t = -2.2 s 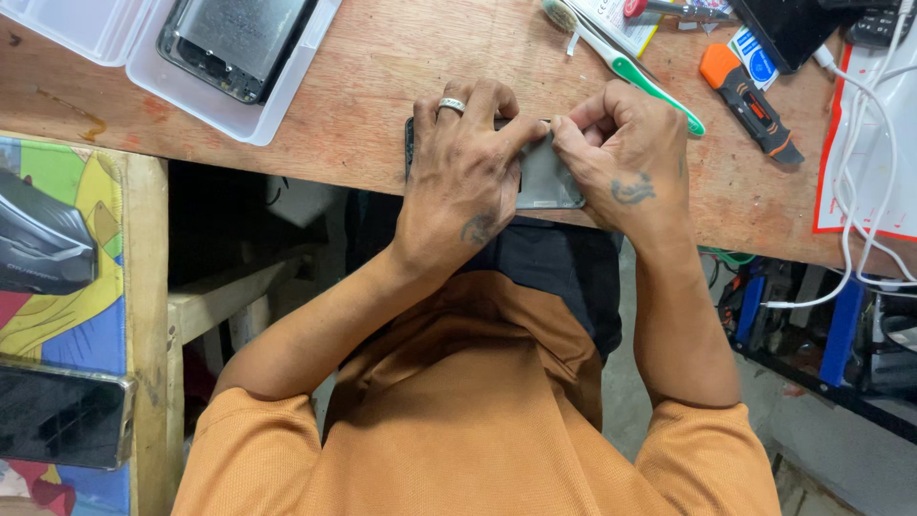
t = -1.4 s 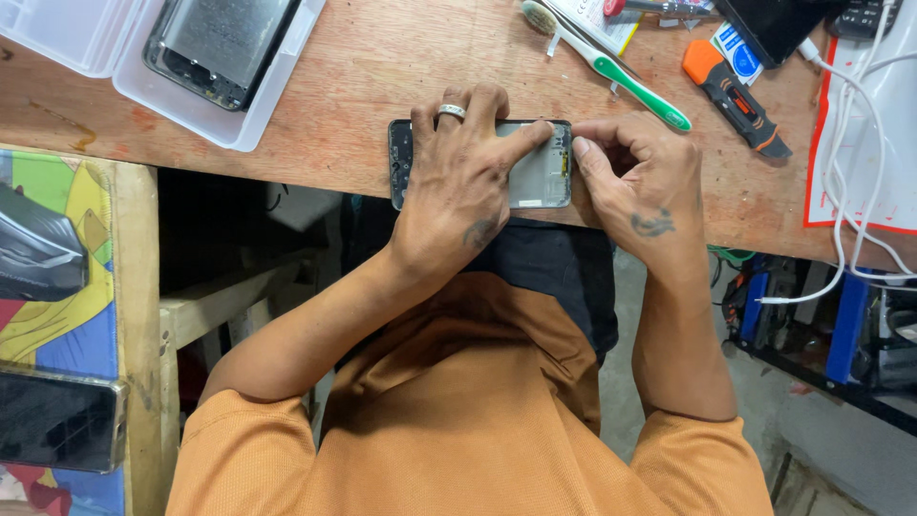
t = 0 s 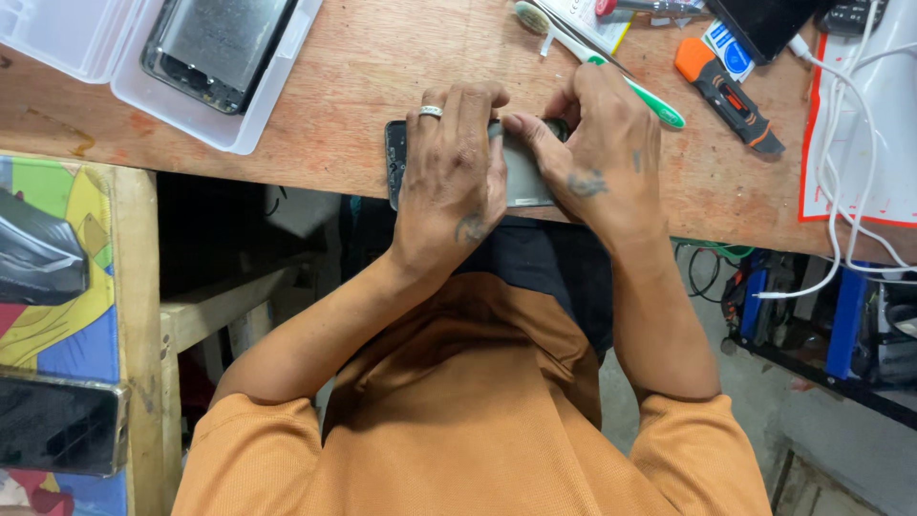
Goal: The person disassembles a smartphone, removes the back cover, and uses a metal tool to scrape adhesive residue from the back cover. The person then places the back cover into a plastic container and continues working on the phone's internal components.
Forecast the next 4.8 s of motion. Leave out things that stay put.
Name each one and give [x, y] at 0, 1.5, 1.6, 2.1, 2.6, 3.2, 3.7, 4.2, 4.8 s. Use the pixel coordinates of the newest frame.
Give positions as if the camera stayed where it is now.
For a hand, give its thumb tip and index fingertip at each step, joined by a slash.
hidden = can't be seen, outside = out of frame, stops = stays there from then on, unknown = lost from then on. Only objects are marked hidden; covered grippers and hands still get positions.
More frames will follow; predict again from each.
phone chassis with black and grey panels: [484, 163] [481, 164] [482, 164] [481, 164] [478, 162] [478, 167] [479, 160] [487, 102] [499, 110]
left hand: [496, 145]/[500, 94] [471, 159]/[491, 131] [470, 156]/[491, 127] [467, 153]/[490, 119] [455, 147]/[482, 87] [426, 119]/[427, 102] [466, 112]/[444, 109] [478, 144]/[450, 107] [426, 90]/[423, 92]
right hand: [520, 124]/[569, 119] [516, 174]/[514, 134] [516, 175]/[512, 132] [515, 172]/[519, 132] [538, 178]/[540, 122] [521, 225]/[545, 89] [513, 210]/[572, 91] [501, 187]/[600, 112] [496, 196]/[593, 138]

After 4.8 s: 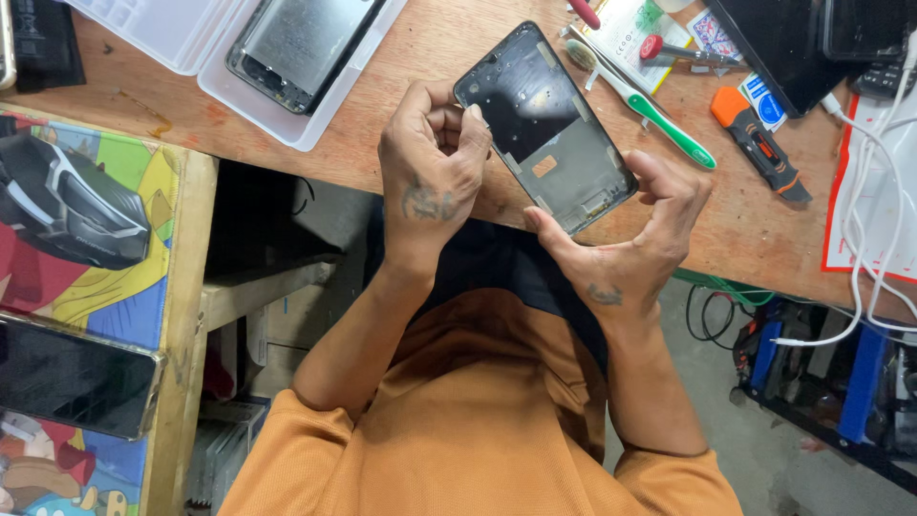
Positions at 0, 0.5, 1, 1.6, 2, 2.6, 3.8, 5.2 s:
phone chassis with black and grey panels: [545, 129] [548, 129] [539, 151] [535, 158] [534, 159] [536, 139] [331, 29] [343, 31]
clear plastic hinged box: [239, 50] [239, 50] [239, 50] [239, 50] [239, 50] [239, 50] [239, 50] outside
left hand: [479, 106]/[476, 108] [476, 91]/[503, 57] [482, 87]/[513, 130] [485, 87]/[514, 124] [483, 89]/[515, 129] [476, 86]/[504, 120] [322, 148]/[313, 146] outside
right hand: [532, 208]/[631, 161] [529, 208]/[626, 170] [487, 233]/[511, 102] [508, 296]/[516, 182] [537, 195]/[568, 91] [516, 228]/[591, 114] [426, 58]/outside [419, 74]/outside

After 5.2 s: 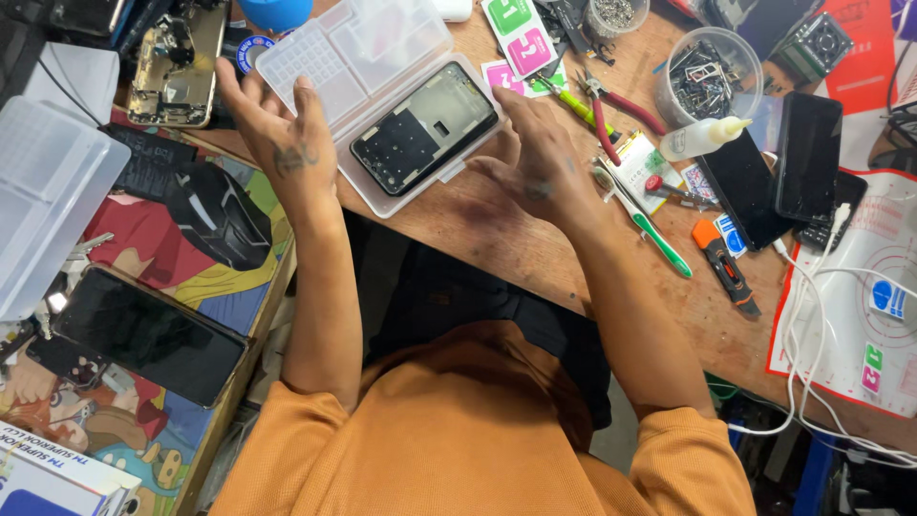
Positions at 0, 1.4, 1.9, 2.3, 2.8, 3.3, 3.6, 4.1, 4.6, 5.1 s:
clear plastic hinged box: [387, 100] [402, 129] [390, 140] [382, 129] [127, 96] outside [33, 147] stops
left hand: [300, 81]/[214, 54] [394, 207]/[386, 200] [387, 209]/[379, 204] [340, 226]/[333, 221] [278, 288]/[262, 294] [247, 298]/[233, 303] [321, 260]/[318, 258] [599, 222]/[610, 217] [625, 202]/[641, 199] [618, 208]/[632, 207]
right hand: [472, 166]/[499, 85] [443, 178]/[424, 119] [446, 171]/[368, 80] [425, 183]/[346, 75] [187, 179]/outside [59, 242]/outside [164, 189]/[1, 64] [613, 190]/[624, 150] [682, 232]/[698, 205] [736, 221]/[775, 195]

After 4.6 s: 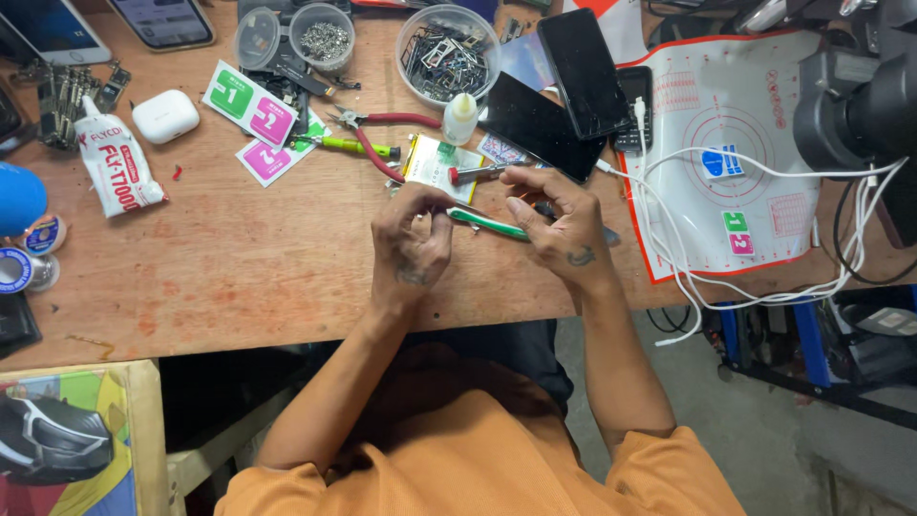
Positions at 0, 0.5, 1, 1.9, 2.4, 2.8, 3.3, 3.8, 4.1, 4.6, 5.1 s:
black smartphone with worn glossy back: [540, 128] [540, 128] [552, 115] [548, 171] [499, 202] [488, 203] [472, 205] [424, 215] [399, 229] [367, 230] [298, 208]
white charging cable: [625, 175] [625, 175] [625, 175] [683, 261] [595, 213] [587, 211] [593, 200] [635, 177] [564, 186] stops
left hand: [440, 208]/[449, 199] [443, 213]/[452, 206] [437, 206]/[447, 199] [480, 180]/[470, 163] [453, 187]/[463, 189] [436, 189]/[449, 178] [418, 193]/[432, 187] [370, 200]/[387, 202] [345, 211]/[366, 201] [386, 247]/[372, 213] [304, 216]/[294, 177]
right hand: [510, 201]/[507, 172] [558, 160]/[575, 120] [532, 153]/[556, 88] [535, 212]/[530, 138] [595, 212]/[600, 173] [573, 218]/[577, 197] [578, 205]/[581, 193] [551, 187]/[559, 156] [422, 277]/[409, 211] [391, 283]/[387, 225] [335, 248]/[318, 204]

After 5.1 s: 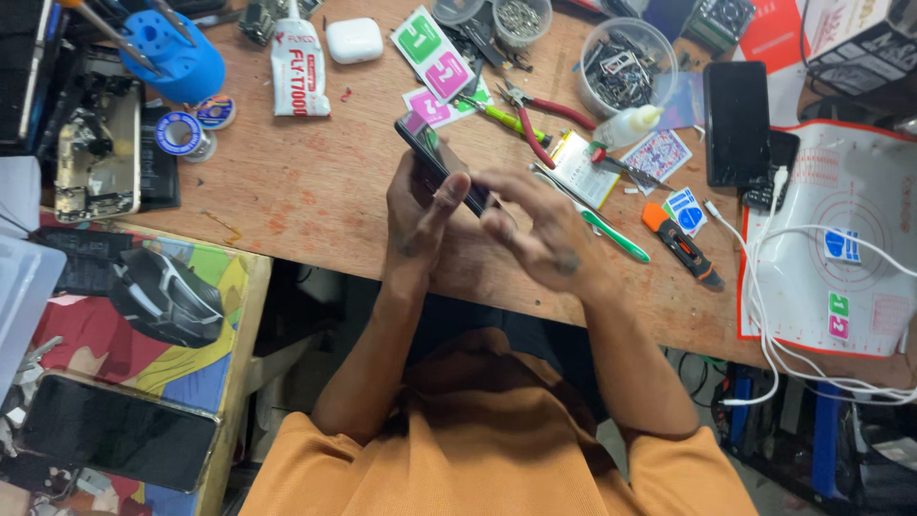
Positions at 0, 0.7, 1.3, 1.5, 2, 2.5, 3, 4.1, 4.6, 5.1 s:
black smartphone with worn glossy back: [451, 172] [424, 150] [428, 147] [444, 167] [526, 230] [538, 227] [532, 220] [547, 201] stops
left hand: [459, 180]/[447, 144] [417, 129]/[419, 112] [425, 129]/[419, 105] [448, 150]/[428, 119] [537, 222]/[500, 195] [510, 236]/[506, 189] [508, 234]/[498, 185] [508, 219]/[511, 222] [508, 223]/[505, 228] [506, 225]/[504, 229]
right hand: [480, 217]/[475, 174] outside outside [467, 77]/[472, 68] [549, 251]/[548, 221] [566, 234]/[560, 205] [561, 223]/[555, 197] [563, 223]/[577, 188] [560, 224]/[577, 192] [556, 222]/[570, 191]

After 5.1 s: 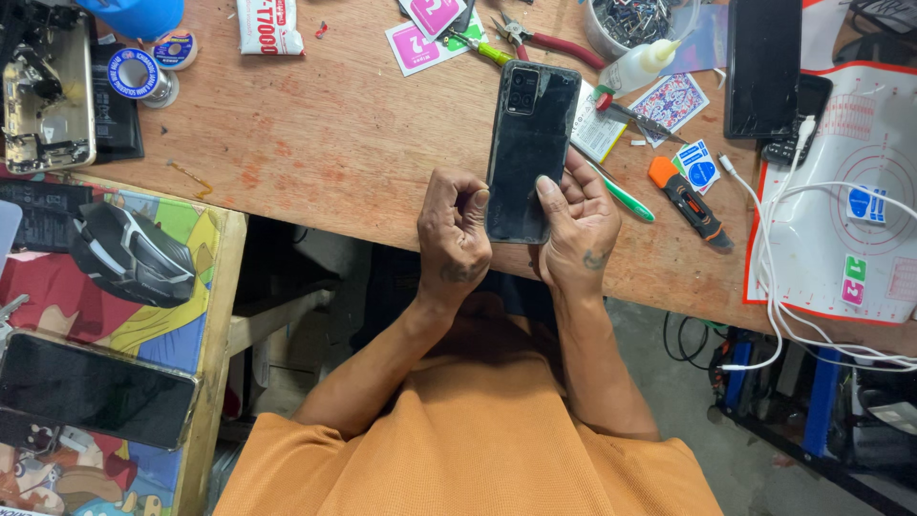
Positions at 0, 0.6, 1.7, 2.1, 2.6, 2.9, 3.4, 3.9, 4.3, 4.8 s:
black smartphone with worn glossy back: [532, 153] [539, 152] [529, 166] [525, 166] [524, 163] [523, 162] [522, 167] [506, 174] stops
left hand: [483, 186]/[480, 190] [498, 190]/[495, 198] [501, 198]/[498, 183] [499, 198]/[496, 185] [495, 198]/[492, 187] [489, 198]/[491, 189] [489, 190]/[497, 172] [477, 177]/[489, 171] [480, 180]/[489, 170] [485, 190]/[490, 172]
right hand: [541, 182]/[560, 146] [552, 178]/[570, 142] [546, 186]/[551, 148] [547, 186]/[551, 150] [542, 185]/[557, 146] [545, 186]/[562, 151] [545, 191]/[556, 154] [548, 194]/[539, 163] stops

